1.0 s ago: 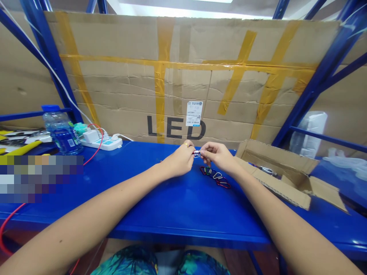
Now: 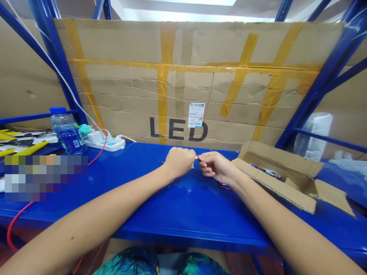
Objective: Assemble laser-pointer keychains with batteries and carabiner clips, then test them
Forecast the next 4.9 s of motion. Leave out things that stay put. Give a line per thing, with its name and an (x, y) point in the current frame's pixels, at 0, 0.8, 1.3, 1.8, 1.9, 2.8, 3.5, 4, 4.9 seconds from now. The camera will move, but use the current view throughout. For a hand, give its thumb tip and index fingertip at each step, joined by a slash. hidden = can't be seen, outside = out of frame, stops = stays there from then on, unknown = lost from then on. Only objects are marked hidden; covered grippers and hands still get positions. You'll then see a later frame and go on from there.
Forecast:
left hand: (190, 157)/(188, 158) (190, 160)/(188, 161) (191, 160)/(189, 160) (190, 159)/(189, 161) (190, 159)/(188, 162) (191, 160)/(189, 161) (189, 158)/(189, 161) (191, 160)/(189, 160) (198, 165)/(196, 164)
right hand: (197, 159)/(203, 161) (202, 162)/(201, 169) (196, 160)/(201, 168) (198, 157)/(195, 160) (199, 157)/(194, 160) (197, 161)/(205, 165) (201, 157)/(196, 162) (198, 162)/(202, 169) (204, 166)/(209, 169)

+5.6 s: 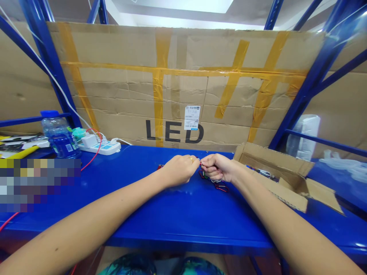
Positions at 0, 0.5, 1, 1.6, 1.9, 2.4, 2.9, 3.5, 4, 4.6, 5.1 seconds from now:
red laser pointer: hidden hidden (196, 158) (186, 152) (186, 151) (188, 156) (191, 157) (189, 155) (190, 157) (189, 157) (188, 153)
small metal carabiner clip: hidden hidden hidden hidden (195, 174) (197, 167) (199, 159) (199, 157) (200, 155) (198, 155) (202, 154)
left hand: (192, 167)/(193, 167) (193, 161)/(193, 162) (196, 159)/(195, 163) (190, 152)/(192, 155) (190, 152)/(193, 152) (191, 160)/(192, 160) (196, 162)/(198, 160) (196, 158)/(188, 160) (197, 158)/(194, 155) (194, 157)/(194, 157) (189, 156)/(189, 152)
right hand: (201, 166)/(209, 166) (200, 161)/(208, 163) (197, 158)/(204, 165) (200, 170)/(204, 173) (198, 175)/(197, 177) (197, 169)/(199, 172) (198, 162)/(200, 161) (197, 154)/(201, 158) (200, 154)/(203, 157) (199, 155)/(200, 159) (202, 152)/(203, 154)

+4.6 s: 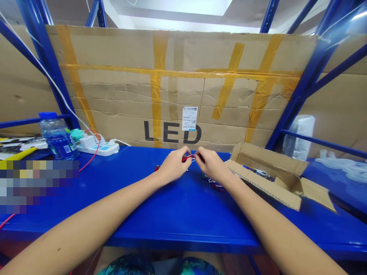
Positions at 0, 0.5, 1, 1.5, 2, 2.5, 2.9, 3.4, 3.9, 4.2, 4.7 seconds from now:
left hand: (191, 158)/(191, 158) (186, 156)/(186, 153) (189, 159)/(194, 158) (172, 136)/(184, 140) (173, 136)/(185, 141) (174, 137)/(186, 143) (174, 137)/(187, 143) (175, 136)/(187, 143) (176, 136)/(187, 144) (175, 136)/(188, 145) (176, 137)/(189, 147)

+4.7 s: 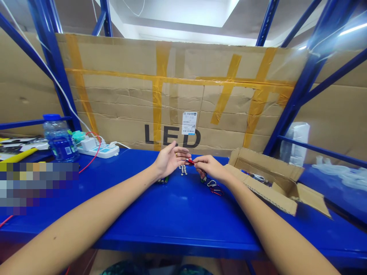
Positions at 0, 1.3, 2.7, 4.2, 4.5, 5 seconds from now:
red laser pointer: (191, 162) (190, 163) (183, 152) (182, 159) stops
left hand: (176, 141)/(188, 151) (173, 138)/(186, 149) (178, 152)/(177, 152) (177, 156)/(178, 158) stops
right hand: (196, 166)/(199, 170) (192, 165)/(194, 171) (194, 152)/(188, 153) (190, 158)/(185, 159) stops

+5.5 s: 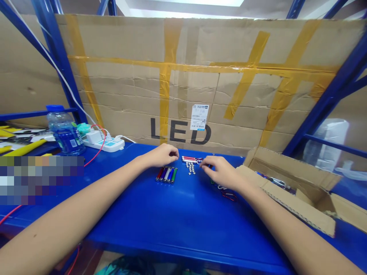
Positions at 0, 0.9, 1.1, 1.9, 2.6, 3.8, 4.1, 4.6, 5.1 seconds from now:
green laser pointer: (174, 175) hidden hidden (195, 193) (198, 169) (200, 156) stops
left hand: (177, 157)/(179, 159) (176, 167)/(180, 168) (178, 171)/(180, 171) (191, 171)/(192, 173) (185, 164)/(186, 166) (183, 164)/(186, 167) (184, 165)/(186, 169) (185, 166)/(190, 170) (184, 166)/(190, 170)
right hand: (203, 164)/(199, 167) (178, 185)/(175, 184) (182, 191)/(185, 194) (206, 205)/(206, 200) (203, 177)/(205, 180) (200, 159)/(199, 163) stops

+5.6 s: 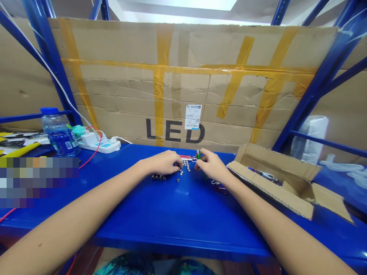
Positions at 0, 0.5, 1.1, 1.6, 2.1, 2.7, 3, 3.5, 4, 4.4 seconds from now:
green laser pointer: (198, 155) (196, 160) (196, 162) stops
silver button battery: hidden hidden (182, 162) (190, 160) hidden hidden hidden hidden hidden hidden
silver button battery: hidden hidden hidden hidden hidden (182, 172) (183, 167) (191, 163) hidden hidden
left hand: (178, 168)/(182, 172) (179, 169)/(178, 173) (179, 166)/(179, 167) (190, 161)/(192, 161) (188, 162)/(190, 161) (180, 171)/(183, 176) (180, 171)/(179, 173) (189, 164)/(191, 164) (186, 164)/(187, 164) (182, 175)/(181, 179)
right hand: (198, 162)/(198, 161) (193, 163)/(197, 166) (196, 166)/(191, 166) (193, 166)/(188, 167) (193, 166)/(187, 165) (194, 167)/(189, 167) (194, 168)/(188, 168) (194, 168)/(186, 168) (195, 167)/(189, 168) (196, 168)/(192, 169)

